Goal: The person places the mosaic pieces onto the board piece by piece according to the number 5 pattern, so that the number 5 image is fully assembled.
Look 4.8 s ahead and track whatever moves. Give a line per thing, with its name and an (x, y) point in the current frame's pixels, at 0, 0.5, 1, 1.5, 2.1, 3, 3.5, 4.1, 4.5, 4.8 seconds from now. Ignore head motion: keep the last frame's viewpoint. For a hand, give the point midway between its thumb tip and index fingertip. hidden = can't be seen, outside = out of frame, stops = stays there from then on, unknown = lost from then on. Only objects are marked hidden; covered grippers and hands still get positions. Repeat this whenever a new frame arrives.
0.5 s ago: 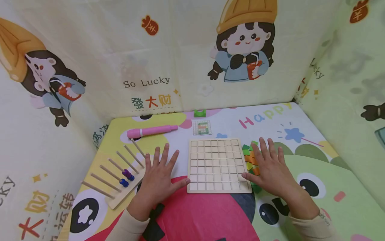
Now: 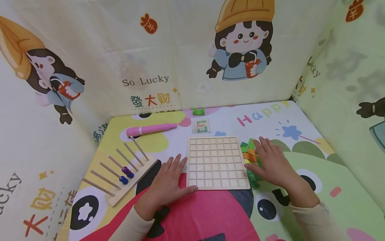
dark green quarter-circle tile: (244, 145) (244, 145) (243, 143) (242, 142) (237, 137) (214, 140) (206, 144) stops
right hand: (251, 155) (246, 146) (243, 146) (243, 145) (234, 139) (214, 142) (206, 145) (206, 147) (205, 145) (217, 140)

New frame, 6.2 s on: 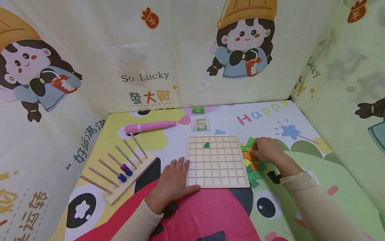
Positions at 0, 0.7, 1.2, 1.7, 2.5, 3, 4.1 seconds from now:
orange square tile: hidden (248, 150) (232, 147) (212, 148) (205, 150) stops
right hand: (254, 154) (250, 150) (234, 146) (214, 148) (205, 150) (208, 150) (247, 158)

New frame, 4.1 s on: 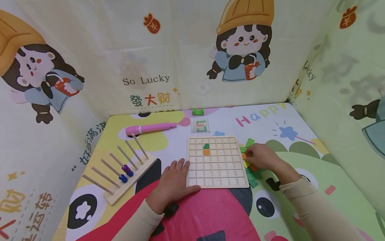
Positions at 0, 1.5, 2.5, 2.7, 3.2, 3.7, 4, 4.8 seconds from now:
orange square tile: (245, 157) (228, 152) (206, 158) stops
right hand: (246, 159) (229, 153) (207, 159) (207, 159) (207, 160) (227, 159) (246, 160) (253, 164)

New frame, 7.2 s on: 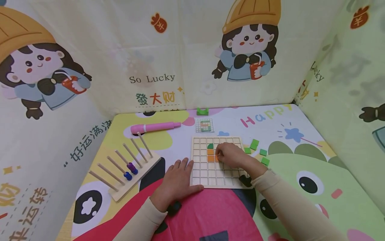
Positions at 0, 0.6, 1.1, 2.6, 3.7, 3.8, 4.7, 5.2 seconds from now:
orange square tile: hidden hidden (258, 169) (260, 170) (225, 158) stops
right hand: (218, 158) (240, 158) (258, 173) (260, 173) (226, 158) (225, 158) (226, 156) (253, 141)

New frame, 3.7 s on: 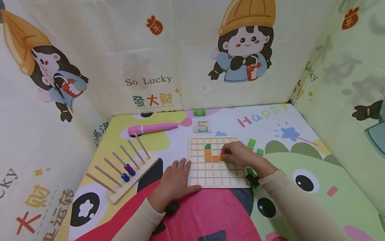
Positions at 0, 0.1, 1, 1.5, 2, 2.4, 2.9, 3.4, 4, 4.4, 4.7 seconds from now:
light green square tile: (252, 141) (252, 141) (252, 141) (252, 140) (252, 141) (251, 142) (237, 139) (218, 143) (214, 146) stops
right hand: (223, 158) (222, 158) (224, 156) (250, 140) (254, 142) (254, 142) (239, 139) (219, 143) (214, 145) (214, 145) (222, 140)

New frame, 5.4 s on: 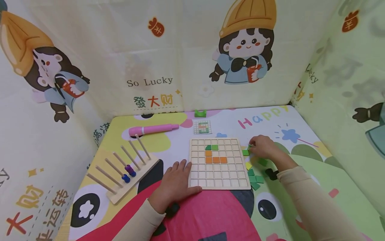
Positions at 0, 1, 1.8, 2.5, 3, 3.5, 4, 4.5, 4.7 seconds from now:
light green square tile: (250, 147) (248, 146) (223, 146) stops
right hand: (251, 147) (250, 146) (224, 145) (221, 146) (223, 144) (239, 145) (247, 153) stops

